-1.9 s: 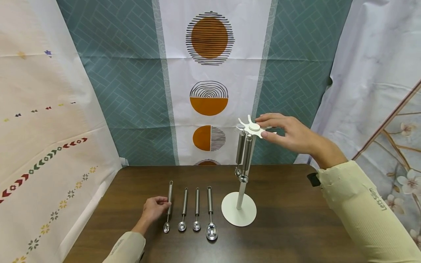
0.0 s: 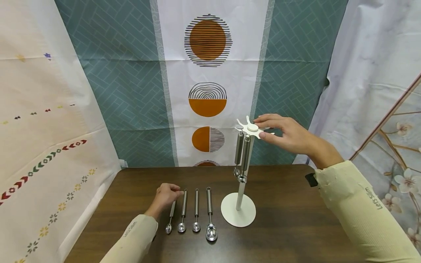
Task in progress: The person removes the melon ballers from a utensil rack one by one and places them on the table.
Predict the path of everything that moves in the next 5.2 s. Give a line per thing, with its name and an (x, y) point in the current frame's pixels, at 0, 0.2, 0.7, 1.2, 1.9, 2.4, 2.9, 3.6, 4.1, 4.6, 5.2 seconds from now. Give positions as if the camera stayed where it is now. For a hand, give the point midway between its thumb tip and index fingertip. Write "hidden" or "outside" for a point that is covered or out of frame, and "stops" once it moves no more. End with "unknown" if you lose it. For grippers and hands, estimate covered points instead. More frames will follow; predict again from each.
steel melon baller with round scoop: (239, 152) (239, 152) (239, 152) (239, 152) (239, 152) (239, 152) (237, 152) (223, 155) (212, 163) (203, 167) (194, 177)
left hand: (180, 192) (186, 189) (199, 179) (218, 167) (234, 157) (238, 157) (235, 158) (221, 159) (210, 166) (201, 171) (191, 179)

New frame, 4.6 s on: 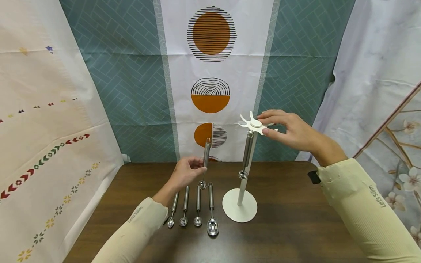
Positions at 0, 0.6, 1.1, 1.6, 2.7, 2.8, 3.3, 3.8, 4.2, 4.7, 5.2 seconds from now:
steel melon baller with round scoop: (205, 164) (196, 173) (184, 184) (171, 196) (164, 206) (164, 206) (163, 206) (163, 206) hidden hidden hidden
left hand: (203, 167) (193, 176) (182, 185) (169, 198) (161, 207) (161, 207) (160, 206) (169, 194) (185, 187) (199, 183) (214, 178)

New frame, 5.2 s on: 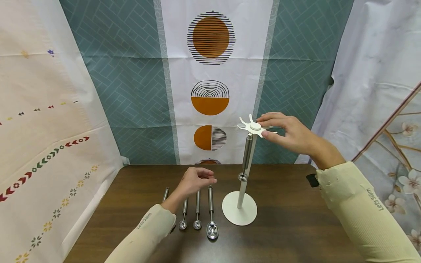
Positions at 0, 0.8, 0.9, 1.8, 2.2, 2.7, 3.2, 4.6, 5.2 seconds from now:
steel melon baller with round scoop: (247, 156) (247, 156) (247, 156) (245, 157) (236, 157) (223, 163) (212, 169) (191, 181) (171, 191)
left hand: (213, 179) (237, 167) (240, 165) (243, 163) (236, 163) (223, 168) (211, 171) (190, 183) (169, 192)

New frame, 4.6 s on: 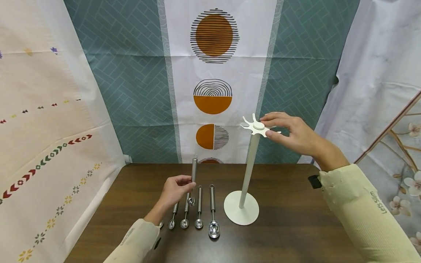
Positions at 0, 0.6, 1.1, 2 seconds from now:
steel melon baller with round scoop: (193, 180) (173, 190) (160, 196) (155, 204)
left hand: (192, 182) (171, 191) (159, 196) (152, 205)

